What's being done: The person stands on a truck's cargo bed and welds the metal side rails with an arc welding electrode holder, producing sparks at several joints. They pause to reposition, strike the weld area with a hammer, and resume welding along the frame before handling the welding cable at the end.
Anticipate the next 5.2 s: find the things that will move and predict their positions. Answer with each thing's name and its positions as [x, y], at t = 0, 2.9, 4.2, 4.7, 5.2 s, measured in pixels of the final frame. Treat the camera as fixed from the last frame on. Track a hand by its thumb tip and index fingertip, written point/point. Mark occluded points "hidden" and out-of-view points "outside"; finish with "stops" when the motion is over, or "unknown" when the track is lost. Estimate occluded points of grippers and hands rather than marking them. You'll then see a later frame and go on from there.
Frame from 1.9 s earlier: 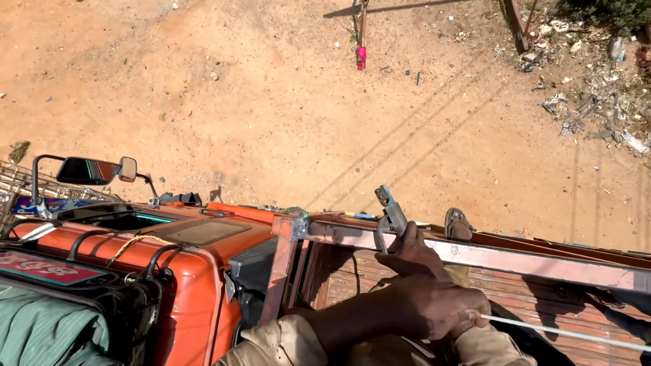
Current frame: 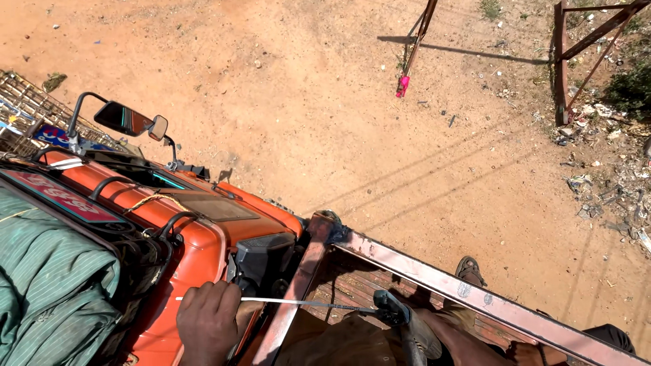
blue and grey electrode holder: hidden [476, 298] [443, 287] [449, 296] [453, 302]
thin grey welding rod: [280, 301] [380, 250] [352, 240] [353, 247] [355, 247]
left hand: [264, 300]/[235, 301] [440, 343]/[456, 335] [441, 340]/[451, 326] [444, 344]/[457, 328] [441, 345]/[457, 329]

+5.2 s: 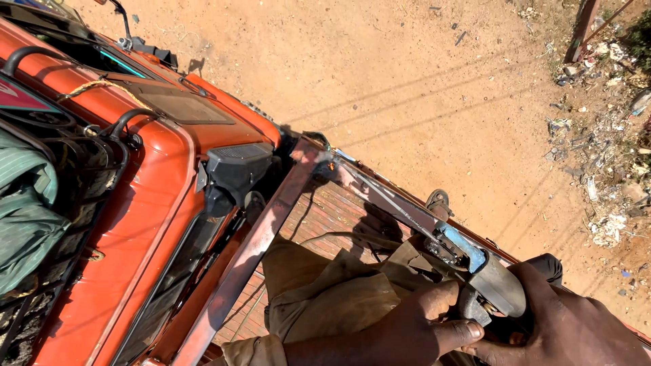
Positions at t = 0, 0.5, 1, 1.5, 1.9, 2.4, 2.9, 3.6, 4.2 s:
right hand: [480, 343]/[508, 270] [470, 331]/[511, 274] [475, 334]/[508, 278] [474, 334]/[509, 272] [478, 337]/[514, 268] [475, 337]/[512, 271] [474, 338]/[506, 285] [475, 332]/[506, 282] [474, 335]/[511, 273]

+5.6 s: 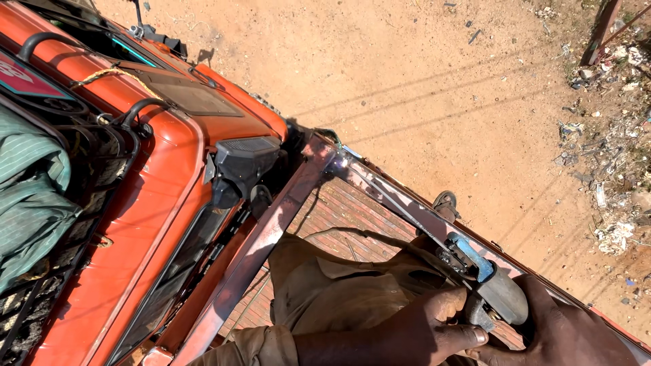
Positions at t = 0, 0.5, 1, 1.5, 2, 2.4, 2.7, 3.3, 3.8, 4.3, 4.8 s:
blue and grey electrode holder: [492, 287] [494, 287] [493, 285] [532, 246] [475, 296] [488, 295] [488, 297] [483, 293] stops
thin grey welding rod: [396, 201] [398, 202] [397, 201] [422, 170] [380, 211] [392, 212] [389, 212] stops
left hand: [482, 334]/[501, 307] [481, 332]/[501, 311] [483, 333]/[496, 319] [484, 316]/[493, 275] [482, 346]/[491, 322] [480, 348]/[488, 325] [484, 347]/[493, 333] [484, 347]/[488, 328] stops
right hand: [486, 343]/[526, 279] [485, 343]/[523, 283] [486, 341]/[524, 283] [519, 291]/[525, 254] [481, 325]/[500, 282] [466, 333]/[488, 289] [497, 329]/[508, 288] [478, 335]/[499, 287] [491, 335]/[505, 282] [480, 337]/[504, 281] [492, 336]/[503, 285]

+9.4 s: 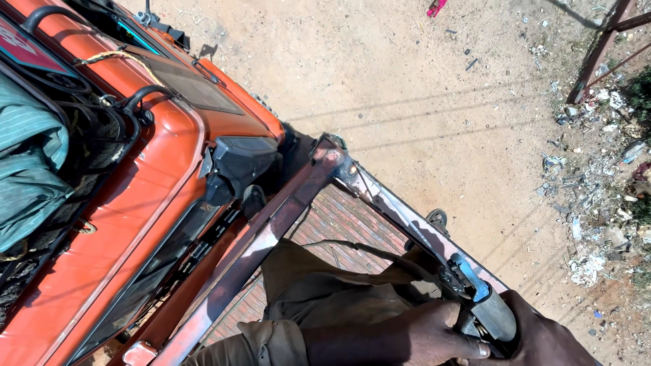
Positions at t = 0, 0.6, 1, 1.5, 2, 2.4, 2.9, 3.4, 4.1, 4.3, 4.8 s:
blue and grey electrode holder: [484, 304] [484, 300] [476, 300] [474, 300] [474, 297] [476, 296] [470, 295] stops
thin grey welding rod: [397, 216] [398, 211] [392, 213] [390, 213] [388, 212] [390, 213] [386, 213] stops
left hand: [484, 348]/[480, 332] [483, 343]/[484, 329] [478, 345]/[476, 337] [477, 349]/[479, 334] [477, 340]/[479, 331] [476, 342]/[482, 325] [472, 337]/[478, 329] [472, 341]/[470, 336] [469, 341]/[475, 329] [467, 340]/[478, 325] [466, 336]/[473, 325]
right hand: [475, 347]/[495, 287] [472, 348]/[493, 291] [466, 349]/[487, 302] [468, 350]/[490, 292] [464, 345]/[485, 274] [467, 343]/[486, 289] [464, 340]/[482, 283] [464, 343]/[482, 276] [463, 343]/[478, 283] [461, 344]/[478, 288] [465, 343]/[482, 282]

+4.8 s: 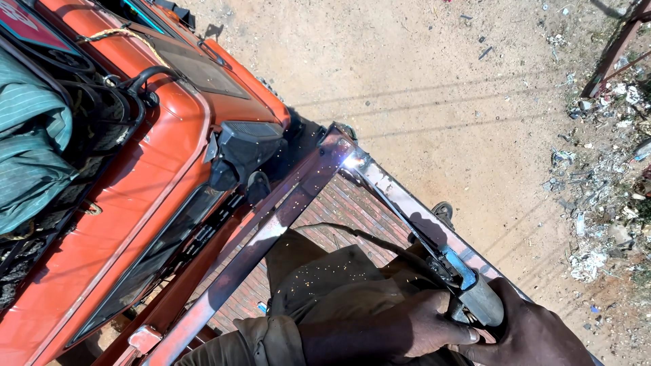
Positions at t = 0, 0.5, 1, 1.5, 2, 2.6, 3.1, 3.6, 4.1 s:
blue and grey electrode holder: [472, 293] [470, 290] [469, 289] [465, 286] [466, 288] [466, 285] [638, 293] [604, 278] [572, 265]
thin grey welding rod: [392, 207] [390, 205] [390, 207] [387, 206] [388, 207] [388, 204] [561, 91] [579, 78] [600, 63]
thick dark welding cable: [366, 237] [366, 237] [366, 237] [366, 237] [366, 237] [366, 237] [433, 269] [433, 286] [394, 298]
left hand: [471, 334]/[478, 322] [471, 331]/[479, 318] [470, 331]/[473, 321] [468, 329]/[470, 319] [469, 328]/[469, 321] [470, 328]/[469, 318] [485, 347]/[495, 295] [350, 270]/[341, 261] [310, 281]/[302, 278]
right hand: [470, 340]/[489, 279] [468, 339]/[492, 273] [468, 340]/[490, 276] [459, 336]/[484, 272] [462, 334]/[487, 268] [464, 333]/[482, 274] [603, 312]/[593, 299] unknown

